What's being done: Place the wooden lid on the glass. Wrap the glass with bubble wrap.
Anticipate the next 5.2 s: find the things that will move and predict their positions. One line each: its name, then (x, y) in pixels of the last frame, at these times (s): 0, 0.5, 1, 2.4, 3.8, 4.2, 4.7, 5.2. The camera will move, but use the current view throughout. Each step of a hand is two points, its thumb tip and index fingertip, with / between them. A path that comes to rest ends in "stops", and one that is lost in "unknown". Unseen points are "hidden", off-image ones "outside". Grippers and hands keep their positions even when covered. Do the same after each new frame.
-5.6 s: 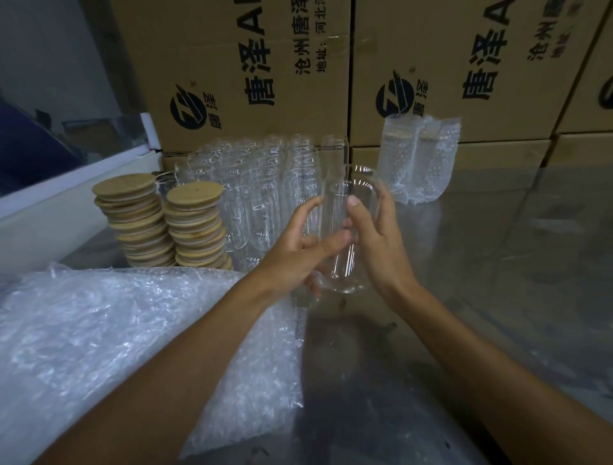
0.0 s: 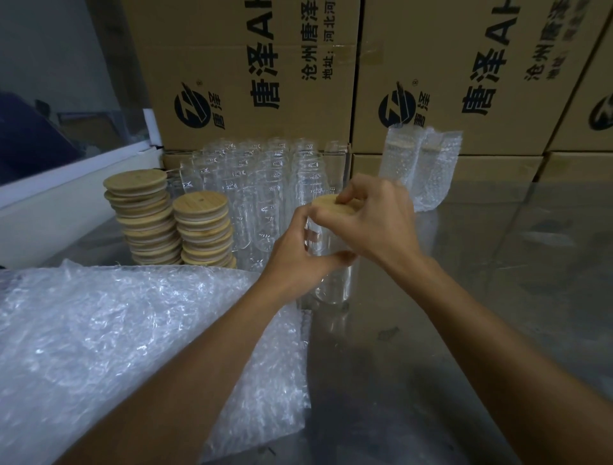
clear drinking glass: hidden (336, 252) (338, 256) (394, 235) (384, 226) (384, 229) (387, 223) (375, 256)
round wooden lid: (330, 201) (338, 203) (346, 199) (417, 210) (419, 204) (422, 209) (417, 188) (412, 236)
bubble wrap pouch: hidden hidden hidden (299, 235) (324, 271) (330, 275) (334, 277) (337, 278)
right hand: (315, 208)/(337, 207) (323, 232)/(344, 188) (329, 237)/(359, 202) (389, 229)/(366, 245) (404, 218)/(355, 230) (384, 227)/(357, 244) (352, 254)/(377, 226) (357, 290)/(357, 252)

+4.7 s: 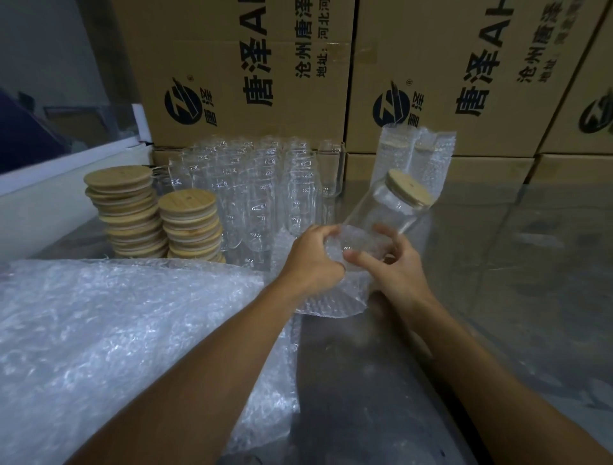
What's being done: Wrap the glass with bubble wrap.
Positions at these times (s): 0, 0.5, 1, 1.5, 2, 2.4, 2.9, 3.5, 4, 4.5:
clear drinking glass: (380, 223) (367, 257) (371, 259) (380, 244) (380, 239) (372, 243) (366, 243) (346, 239) (341, 249) (342, 254)
round wooden lid: (410, 188) (405, 237) (409, 240) (403, 212) (387, 193) (367, 192) (374, 198) (346, 199) (344, 201) (346, 205)
bubble wrap pouch: (326, 278) (329, 279) (330, 283) (353, 273) (365, 272) (369, 266) (364, 247) (350, 233) (341, 242) (342, 248)
left hand: (338, 263)/(340, 224) (329, 288)/(346, 233) (341, 290)/(357, 229) (329, 250)/(329, 238) (344, 266)/(349, 270) (346, 235)/(346, 242) (327, 212)/(335, 216) (368, 215)/(317, 184) (368, 221)/(334, 195) (363, 211)/(353, 191)
right hand: (344, 254)/(370, 227) (349, 291)/(350, 253) (359, 301)/(355, 250) (349, 266)/(365, 254) (361, 248)/(386, 228) (386, 211)/(389, 213) (388, 216)/(394, 195) (422, 200)/(394, 188) (338, 289)/(343, 232) (375, 217)/(370, 204)

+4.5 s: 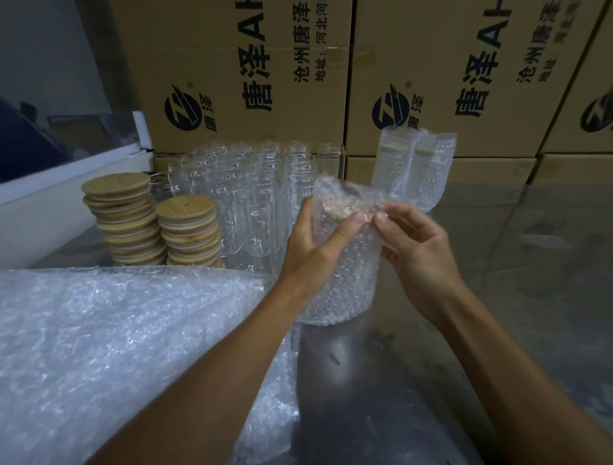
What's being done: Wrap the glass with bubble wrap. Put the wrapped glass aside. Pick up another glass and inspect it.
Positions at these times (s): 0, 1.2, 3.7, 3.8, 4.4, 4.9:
clear drinking glass: (343, 259) (332, 241) (467, 182) stops
round wooden lid: (346, 209) (326, 189) (474, 153) stops
bubble wrap pouch: (343, 252) (331, 233) (468, 177) stops
clear drinking glass: (329, 163) hidden hidden hidden hidden (363, 199)
left hand: (362, 215)/(353, 194) (371, 232)/(319, 191) unknown
right hand: (375, 221)/(370, 207) (330, 285)/(359, 207) unknown

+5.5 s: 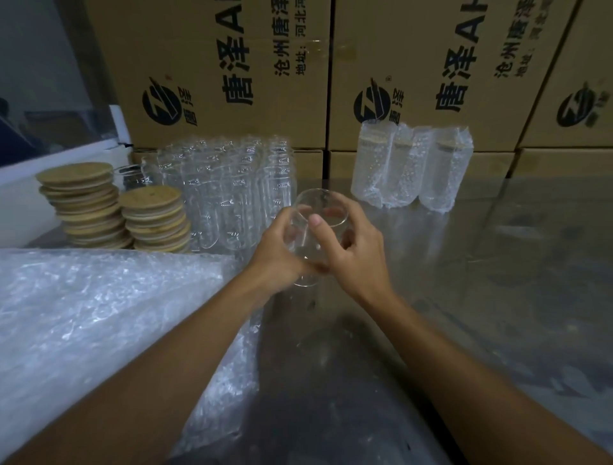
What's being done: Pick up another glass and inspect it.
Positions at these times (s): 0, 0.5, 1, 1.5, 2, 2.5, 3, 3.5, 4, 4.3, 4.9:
clear drinking glass: (314, 236) (315, 239) (314, 243) (317, 242) (320, 227) (305, 227) (321, 234) (319, 243) (328, 243) (338, 249) (327, 219)
left hand: (336, 272)/(317, 211) (321, 267)/(318, 226) (329, 259)/(317, 224) (320, 271)/(318, 219) (323, 255)/(317, 210) (321, 267)/(312, 218) (329, 271)/(327, 209) (331, 254)/(328, 215) (311, 218)/(316, 200) (320, 269)/(327, 201) (331, 241)/(316, 182)
right hand: (316, 213)/(328, 187) (293, 249)/(318, 202) (289, 253)/(320, 213) (335, 212)/(326, 219) (322, 217)/(339, 191) (329, 212)/(327, 193) (308, 218)/(330, 207) (334, 210)/(343, 175) (348, 205)/(357, 188) (361, 220)/(328, 230) (368, 197)/(329, 205)

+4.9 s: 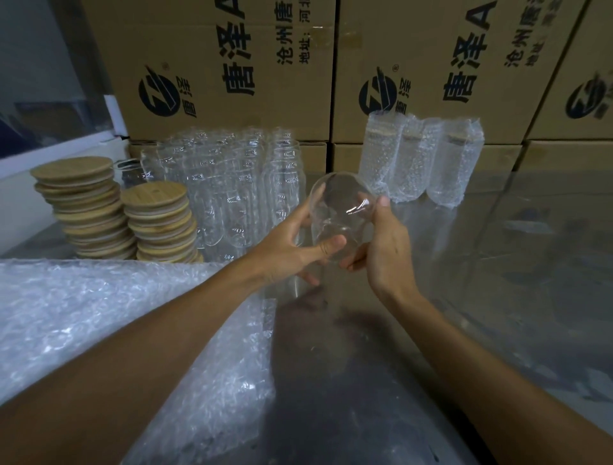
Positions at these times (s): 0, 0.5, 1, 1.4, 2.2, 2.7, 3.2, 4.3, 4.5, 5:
clear drinking glass: (342, 217) (344, 220) (344, 227) (342, 223) (344, 228) (349, 214) (340, 212) (354, 226) (358, 228) (344, 227)
left hand: (349, 241)/(329, 177) (352, 251)/(335, 184) (354, 257)/(342, 187) (356, 247)/(343, 187) (351, 261)/(340, 189) (338, 243)/(347, 192) (335, 237)/(308, 186) (344, 260)/(328, 193) (342, 257)/(337, 205) (339, 231)/(327, 192)
right hand: (387, 193)/(344, 201) (335, 221)/(361, 193) (387, 198)/(371, 218) (353, 209)/(365, 183) (373, 203)/(370, 208) (358, 221)/(367, 201) (344, 242)/(359, 203) (363, 202)/(386, 169) (379, 191)/(379, 185) (360, 195)/(374, 165)

